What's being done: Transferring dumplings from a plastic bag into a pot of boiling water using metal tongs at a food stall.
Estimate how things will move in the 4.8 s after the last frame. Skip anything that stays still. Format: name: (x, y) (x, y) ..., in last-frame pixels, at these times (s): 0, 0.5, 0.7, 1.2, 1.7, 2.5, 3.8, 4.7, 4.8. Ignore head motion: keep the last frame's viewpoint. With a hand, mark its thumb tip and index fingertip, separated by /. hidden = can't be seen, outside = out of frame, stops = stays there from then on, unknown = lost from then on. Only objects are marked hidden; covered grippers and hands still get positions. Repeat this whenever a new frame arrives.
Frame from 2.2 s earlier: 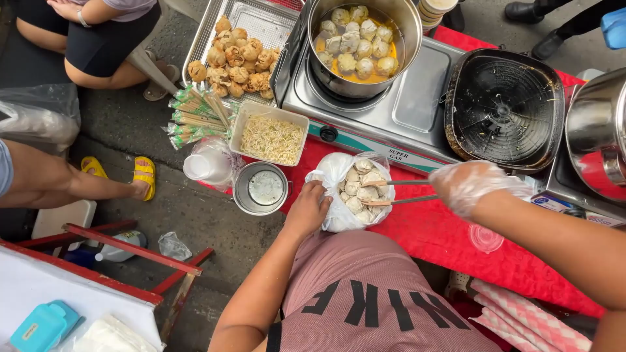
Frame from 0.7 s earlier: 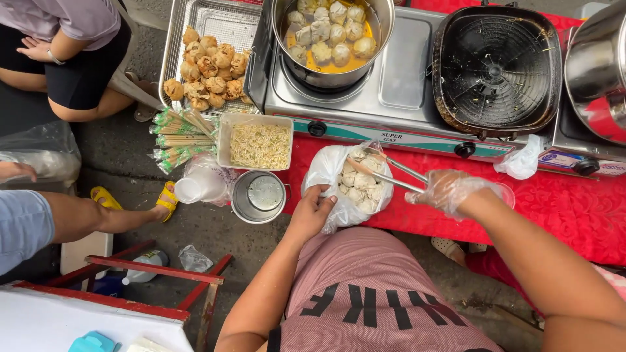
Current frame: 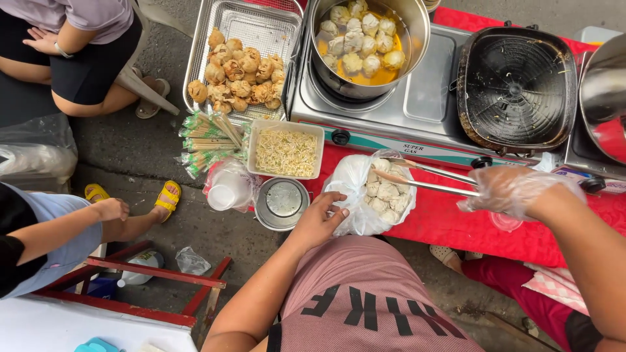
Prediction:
metal tongs: (428, 177) (450, 59) (426, 41) (392, 52) (441, 77) (416, 172) (424, 170) (435, 167) (434, 169)
white dumpling: (381, 165) (412, 30) (402, 24) (401, 40) stops
left hand: (345, 212)/(345, 199) (350, 216)/(351, 203) (347, 219)/(349, 205) (344, 218)/(345, 205) (341, 214)/(342, 199) (347, 234)/(335, 220) (358, 238)/(344, 235) (348, 243)/(334, 232) (349, 243)/(334, 233)
right hand: (462, 207)/(472, 169) (461, 100)/(496, 102) (434, 76)/(468, 76) (405, 81)/(437, 71) (461, 125)/(491, 124) (455, 182)/(450, 153) (465, 177)/(449, 143) (477, 167)/(483, 157) (479, 169)/(481, 159)

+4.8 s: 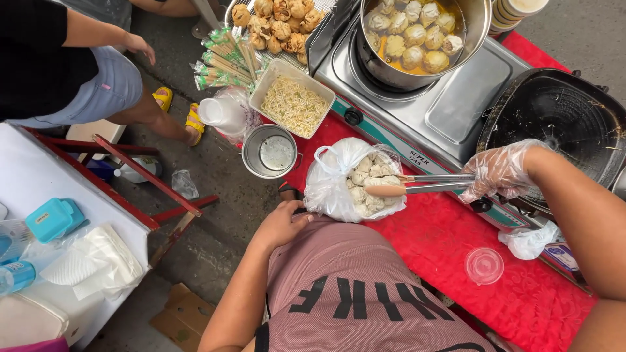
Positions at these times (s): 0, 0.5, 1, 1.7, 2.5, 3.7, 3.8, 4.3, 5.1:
metal tongs: (421, 184) (410, 172) (411, 196) (408, 209) (401, 208) (421, 203) (419, 206) (426, 195) (424, 37)
white dumpling: hidden hidden hidden hidden hidden (380, 183) (381, 187) (388, 176) (380, 33)
left hand: (310, 217)/(303, 204) (306, 217)/(301, 205) (311, 216)/(306, 205) (311, 215)/(302, 203) (308, 218)/(302, 206) (305, 213)/(299, 202) (304, 214)/(298, 203) (303, 215)/(297, 203) (292, 219)/(285, 209)
right hand: (462, 201)/(470, 193) (451, 198)/(466, 189) (447, 221)/(456, 195) (439, 237)/(447, 227) (428, 244)/(443, 237) (452, 242)/(456, 250) (445, 243)/(460, 246) (455, 238)/(466, 244) (432, 83)/(460, 86)

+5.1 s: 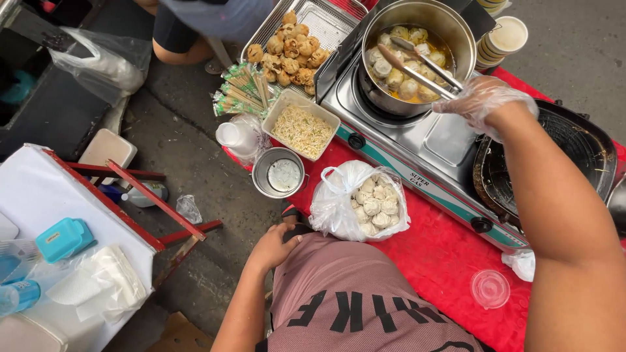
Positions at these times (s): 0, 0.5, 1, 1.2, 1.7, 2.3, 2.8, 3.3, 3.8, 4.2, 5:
metal tongs: (421, 68) (431, 206) (447, 212) (462, 181) (448, 57) (438, 187) (410, 240) (398, 227) (389, 229) (395, 249) (390, 242)
white dumpling: hidden hidden (396, 194) (411, 157) (437, 45) (435, 38) stops
left hand: (300, 237)/(293, 228) (294, 238)/(284, 231) (266, 246)/(256, 245) (252, 242)/(248, 249) (237, 222)/(233, 229) (242, 211)/(235, 216) (246, 191)/(242, 196) (231, 210)/(227, 216) (242, 200)/(239, 205) stops
right hand: (430, 107)/(455, 110) (464, 240)/(484, 226) (476, 248)/(490, 224) (485, 224)/(487, 218) (443, 95)/(476, 101) (432, 232)/(450, 247) (407, 275)/(431, 293) (395, 259)/(421, 268) (373, 259)/(380, 270) (383, 280)/(400, 292) (388, 284)/(406, 290)

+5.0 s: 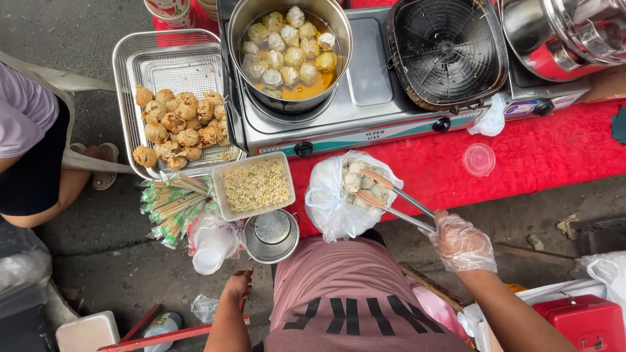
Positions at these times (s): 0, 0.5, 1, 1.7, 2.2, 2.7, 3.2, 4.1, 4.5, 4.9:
metal tongs: (399, 201) (384, 193) (395, 209) (405, 189) (405, 186) (411, 200) (416, 182) (360, 57) (403, 167) (387, 166)
white dumpling: hidden hidden hidden (369, 165) (367, 164) (370, 171) (375, 153) (306, 91) hidden hidden
left hand: (253, 267)/(251, 273) (254, 261)/(254, 270) (258, 264)/(257, 272) (270, 278)/(270, 285) (272, 274)/(273, 280) (277, 278)/(278, 286) (282, 284)/(284, 290) (284, 309)/(288, 317) (274, 288)/(276, 295) (268, 276)/(269, 284)
right hand: (427, 234)/(443, 226) (423, 220)/(427, 217) (416, 244)/(427, 244) (422, 223)/(442, 221) (426, 218)/(444, 219) (449, 225)/(436, 224) (450, 208)/(452, 216) (400, 81)/(425, 51) (449, 180)/(462, 154) (418, 185)/(437, 166)

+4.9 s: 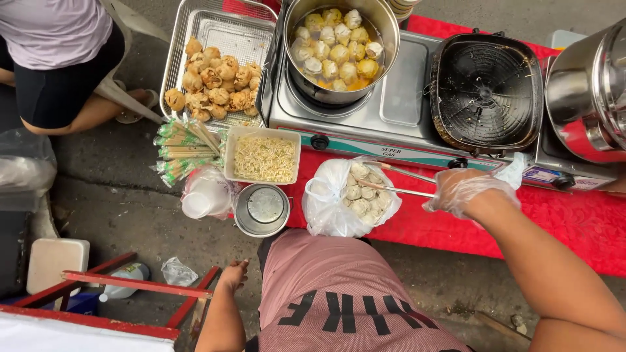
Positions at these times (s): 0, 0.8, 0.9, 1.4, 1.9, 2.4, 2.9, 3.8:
metal tongs: (399, 181) (375, 72) (369, 75) (422, 182) (388, 201) (404, 191) (393, 191) (446, 136)
white dumpling: (359, 171) (339, 69) (328, 75) hidden hidden hidden hidden hidden
left hand: (248, 258)/(247, 266) (242, 261)/(244, 269) (242, 261)/(243, 268) (241, 262)/(240, 269) (240, 246)/(237, 252) (238, 266)/(236, 274) (238, 257)/(239, 262) (237, 253)/(235, 260)
right hand: (424, 207)/(447, 195) (397, 101)/(426, 85) (391, 105)/(419, 84) (447, 213)/(477, 203) (419, 229)/(431, 214) (431, 215)/(444, 182) (418, 214)/(433, 193) (476, 159)/(489, 159)

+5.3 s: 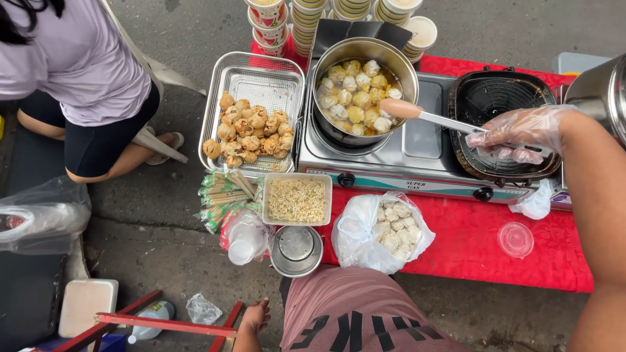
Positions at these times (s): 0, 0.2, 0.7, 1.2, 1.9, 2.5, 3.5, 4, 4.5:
metal tongs: (432, 118) (442, 122) (425, 90) (471, 230) (425, 217) (444, 221) (433, 97) (395, 92) (455, 237)
white dumpling: (386, 110) (396, 113) (385, 127) (385, 127) hidden hidden hidden hidden hidden
white dumpling: hidden hidden hidden hidden hidden (409, 216) (387, 92) (339, 103) hidden
left hand: (267, 296)/(269, 303) (266, 301)/(268, 309) (267, 292)/(267, 298) (266, 297)/(266, 308) (284, 311)/(281, 317) (391, 231)/(381, 206) (353, 260)/(347, 273) outside (315, 314)/(309, 323)
right hand: (468, 142)/(484, 148) (469, 147)/(497, 149) (438, 118)/(470, 107) (504, 263)/(529, 249) (452, 226)/(459, 232) (510, 243)/(496, 235) (462, 124)/(483, 99) (420, 119)/(449, 91) (498, 250)/(514, 233)

